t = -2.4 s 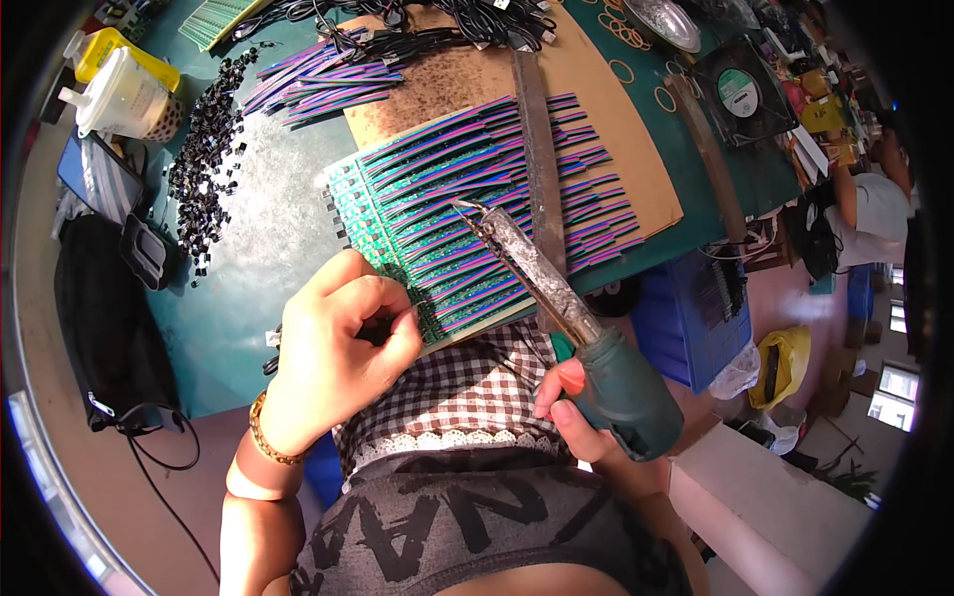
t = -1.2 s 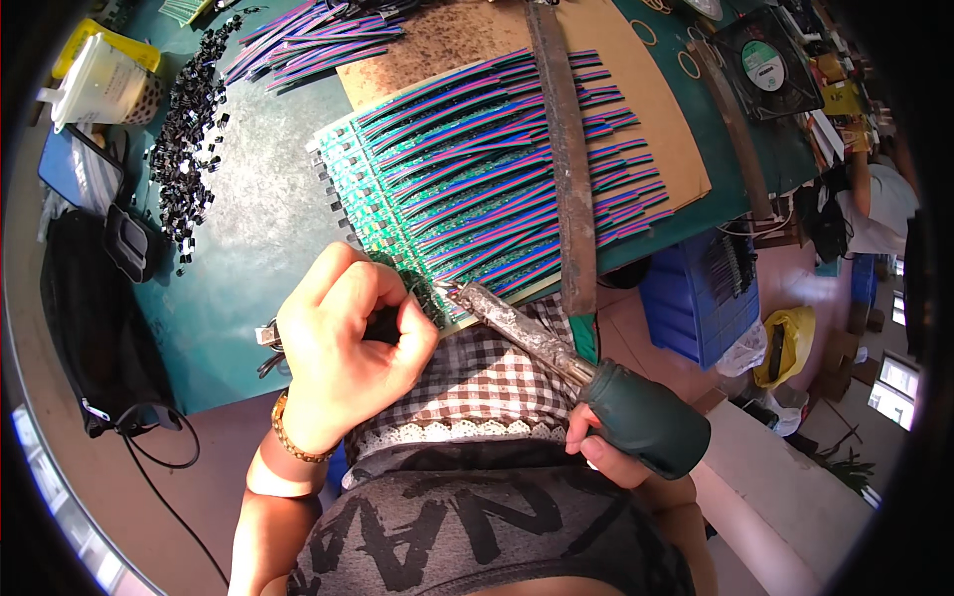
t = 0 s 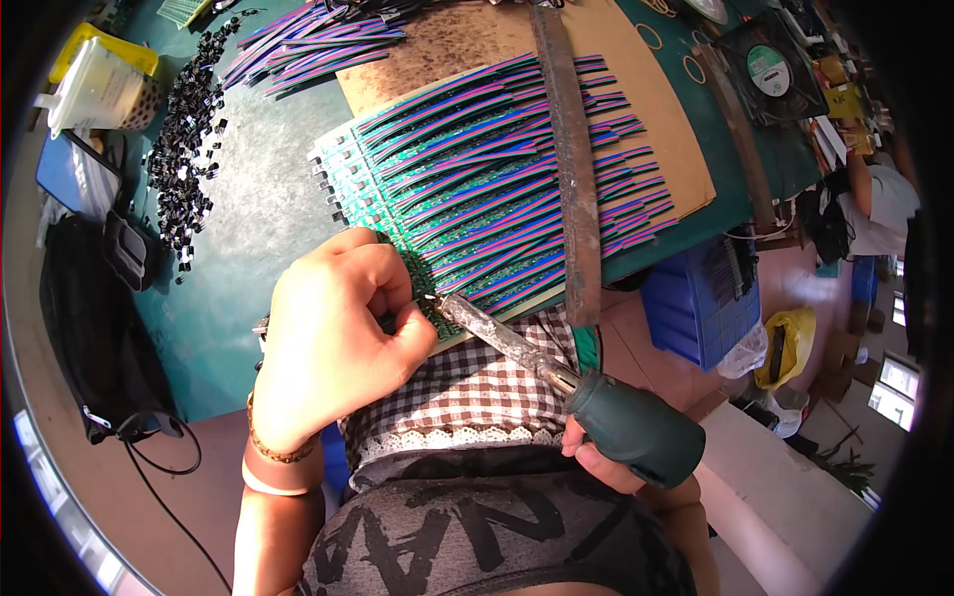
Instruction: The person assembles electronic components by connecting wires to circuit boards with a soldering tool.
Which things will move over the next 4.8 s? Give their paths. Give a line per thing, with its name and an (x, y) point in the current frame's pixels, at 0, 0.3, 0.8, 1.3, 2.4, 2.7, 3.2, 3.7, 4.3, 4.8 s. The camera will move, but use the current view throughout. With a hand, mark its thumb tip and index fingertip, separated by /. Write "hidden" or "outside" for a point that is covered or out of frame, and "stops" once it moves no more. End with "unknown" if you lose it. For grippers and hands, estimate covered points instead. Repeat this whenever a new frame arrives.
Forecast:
green soldering gun: (601, 404) (618, 405) (602, 410) (645, 393) (655, 355) (645, 352) (637, 346) (540, 234) (483, 233) (581, 316)
bundled black USB cable: (382, 322) (378, 324) (382, 323) (390, 318) (309, 311) (309, 311) (309, 311) hidden hidden hidden
bundled black USB cable: hidden hidden hidden hidden outside outside (289, 227) (318, 343) (286, 316) (265, 300)
left hand: (397, 313)/(383, 309) (393, 318)/(382, 311) (400, 318)/(386, 313) (409, 310)/(391, 310) outside unknown
right hand: (577, 451)/(574, 438) (569, 462)/(570, 432) (563, 465)/(568, 426) (591, 453)/(597, 420) (605, 405)/(614, 369) (595, 405)/(603, 372) (582, 399)/(588, 363) (436, 370)/(461, 323) (430, 362)/(437, 339) (512, 414)/(519, 348)

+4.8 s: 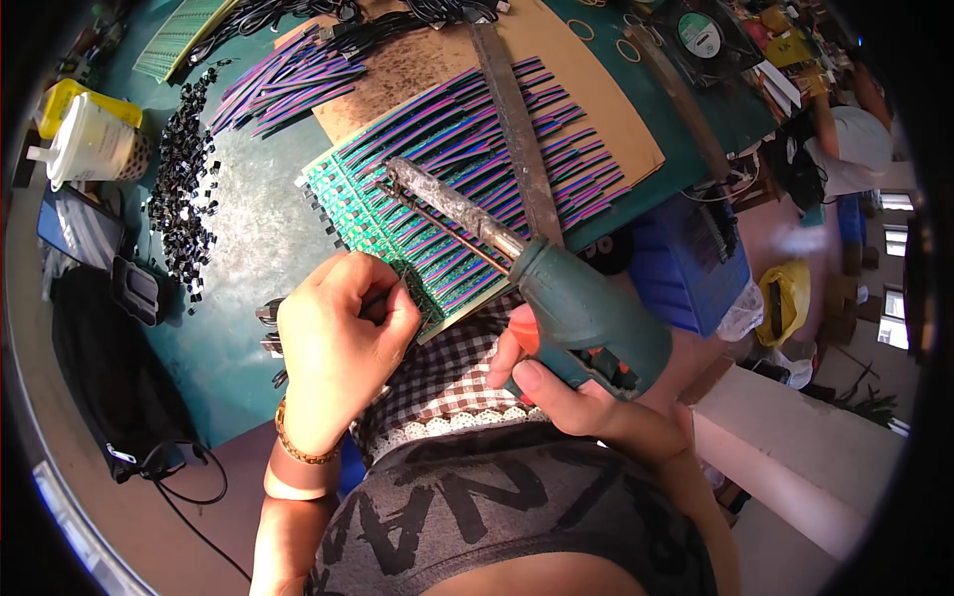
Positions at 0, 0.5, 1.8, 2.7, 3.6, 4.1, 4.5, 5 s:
green soldering gun: (552, 282) (591, 366) (636, 341) (605, 355) (582, 368) (608, 351) (623, 338) (609, 332)
bundled black USB cable: (277, 313) (273, 311) (275, 310) (276, 323) (363, 298) (369, 291) (273, 321) (321, 322)
left hand: (402, 291)/(388, 290) (394, 304)/(383, 305) (402, 309)/(386, 306) (394, 294)/(382, 291) (391, 298)/(389, 292) (389, 292)/(386, 286) (398, 300)/(388, 291) (345, 17)/(356, 5)
right hand: (509, 382)/(502, 316) (569, 417)/(556, 400) (586, 397)/(583, 388) (580, 398)/(573, 378) (562, 414)/(561, 388) (574, 407)/(571, 371) (580, 400)/(578, 359) (575, 382)/(574, 375)

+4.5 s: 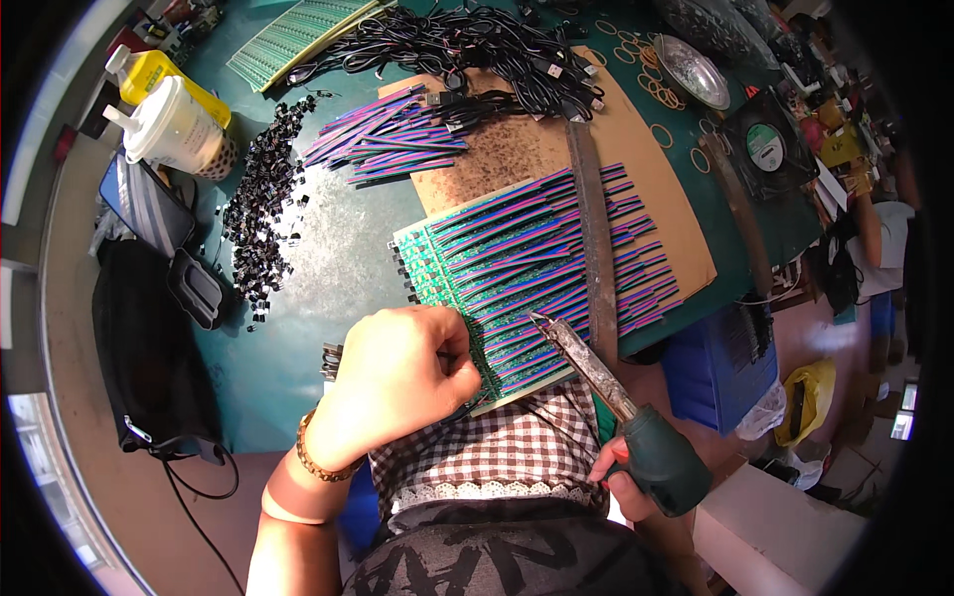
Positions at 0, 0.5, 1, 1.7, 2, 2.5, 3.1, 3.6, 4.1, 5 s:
green soldering gun: (648, 434) (637, 427) (648, 432) (639, 438) (627, 442) (622, 439) (635, 437) (626, 441) (615, 443) (599, 440)
bundled black USB cable: (337, 358) (385, 372) (385, 372) (385, 372) (385, 372) (385, 372) (385, 372) hidden hidden hidden
bundled black USB cable: hidden (474, 82) outside (414, 345) (411, 347) (396, 351) (338, 432) (380, 376) (409, 340) (420, 350)
left hand: (460, 368)/(452, 358) (452, 80)/(463, 69) outside (447, 334)/(445, 333) (440, 333)/(436, 332) (454, 323)/(452, 312) (320, 325)/(328, 331) (460, 353)/(465, 340) (443, 349)/(442, 336) (440, 350)/(433, 349)
right hand: (598, 483)/(605, 447) (598, 466)/(597, 460) (602, 470)/(610, 439) (599, 473)/(605, 443) (591, 475)/(590, 452) (582, 474)/(584, 454) (596, 475)/(604, 444) (597, 461)/(596, 442) (593, 445)/(586, 437) (568, 486)/(561, 477)

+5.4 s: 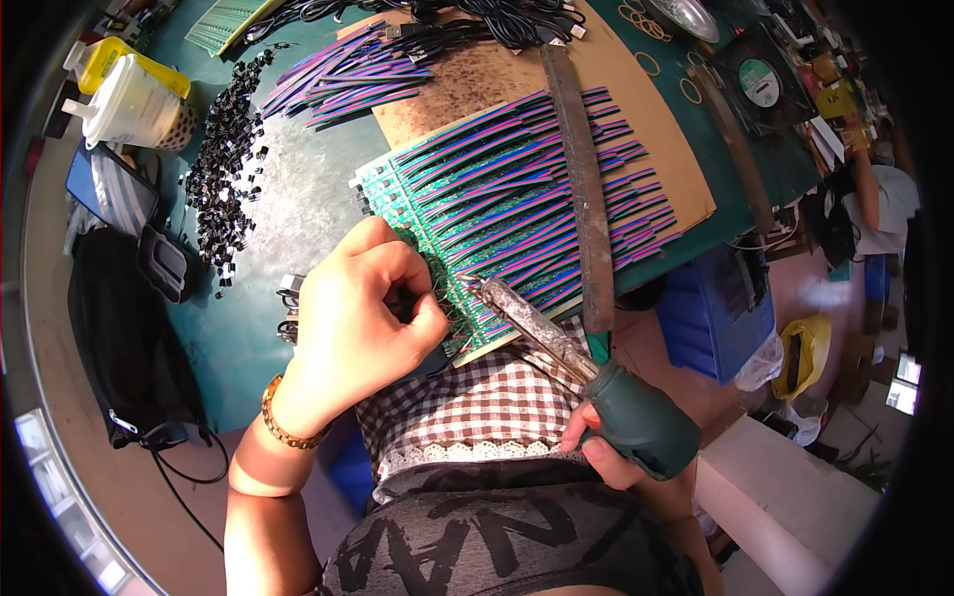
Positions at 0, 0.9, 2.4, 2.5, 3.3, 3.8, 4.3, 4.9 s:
green soldering gun: (616, 392) (645, 376) (624, 386) (626, 385) (630, 384) (630, 385) (637, 377) (644, 364)
bundled black USB cable: (396, 302) (387, 300) (317, 292) (313, 296) (311, 298) (319, 296) (319, 299) (310, 291)
left hand: (423, 301)/(411, 301) (424, 299)/(419, 295) (414, 305)/(413, 309) (420, 300)/(418, 306) (435, 301)/(431, 301) (439, 300)/(441, 288) (450, 322)/(460, 295) (434, 294)/(429, 292)
right hand: (578, 444)/(570, 412) (595, 442)/(599, 393) (587, 425)/(588, 403) (590, 430)/(594, 402) (592, 415)/(594, 387) (593, 418)/(591, 398) (595, 410)/(596, 395) (599, 405)/(607, 371)

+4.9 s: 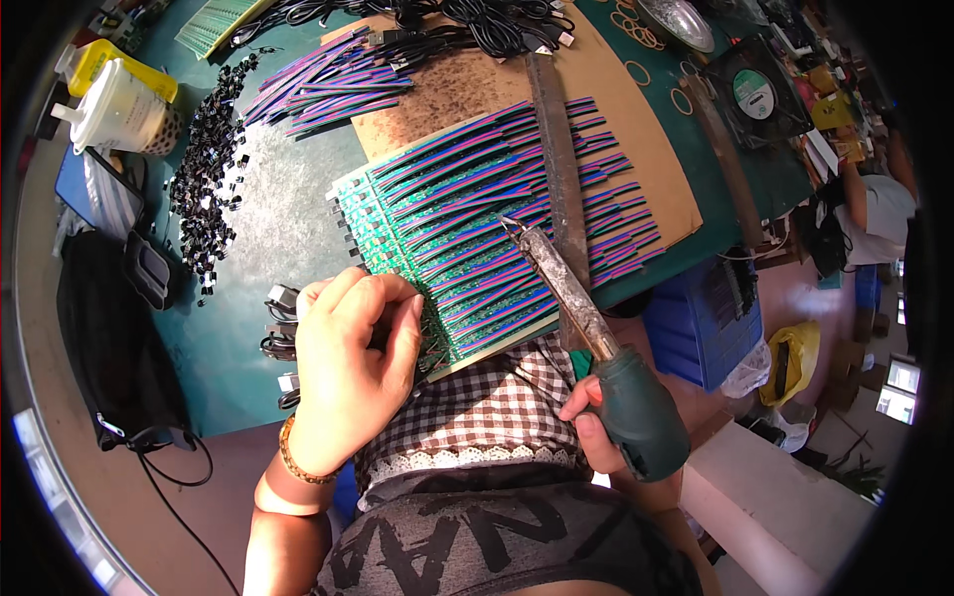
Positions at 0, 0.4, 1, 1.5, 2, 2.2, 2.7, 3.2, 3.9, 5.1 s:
green soldering gun: (625, 380) (622, 385) (626, 386) (582, 401) (580, 398) (584, 399) (558, 407) (602, 393) (601, 391) (619, 381)
bundled black USB cable: (288, 304) (285, 309) (280, 307) (274, 308) (277, 306) (276, 306) (276, 306) (276, 305) (274, 305) (311, 333)
left hand: (412, 308)/(406, 307) (407, 317)/(400, 320) (402, 318)/(392, 320) (399, 315)/(387, 321) (401, 313)/(388, 322) (398, 313)/(386, 322) (400, 311)/(388, 320) (401, 308)/(388, 319) (399, 313)/(386, 304) (345, 189)/(341, 166)
right hand: (578, 420)/(587, 386) (574, 425)/(578, 393) (573, 429)/(575, 396) (562, 448)/(561, 438) (563, 435)/(547, 429) (563, 453)/(559, 441) (546, 448)/(550, 418) (570, 445)/(569, 429) (569, 437)/(569, 431) (573, 422)/(579, 401)

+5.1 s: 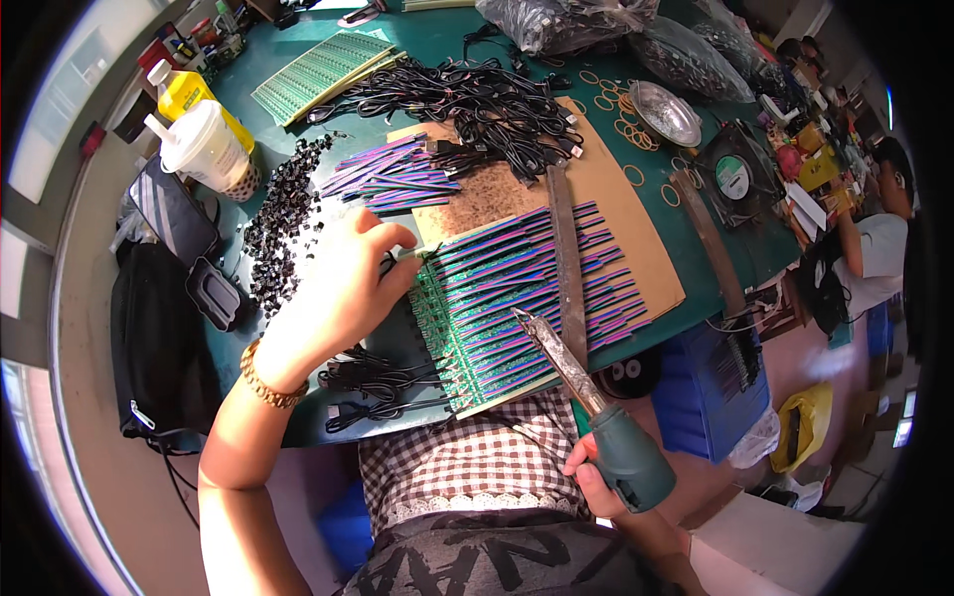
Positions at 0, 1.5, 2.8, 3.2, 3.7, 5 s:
green soldering gun: (614, 432) (527, 344) (587, 441) (572, 449) (576, 451) (582, 438)
bundled black USB cable: (388, 265) (433, 402) (409, 351) (411, 358) stops
left hand: (406, 265)/(405, 247) (469, 419)/(471, 416) (434, 356)/(426, 350) (433, 365)/(424, 358) (430, 360)/(425, 353) (413, 349)/(433, 340)
right hand: (574, 468)/(579, 449) (491, 412)/(498, 378) (552, 479)/(550, 465) (550, 489)/(549, 478) (555, 488)/(550, 469) (550, 482)/(551, 473)

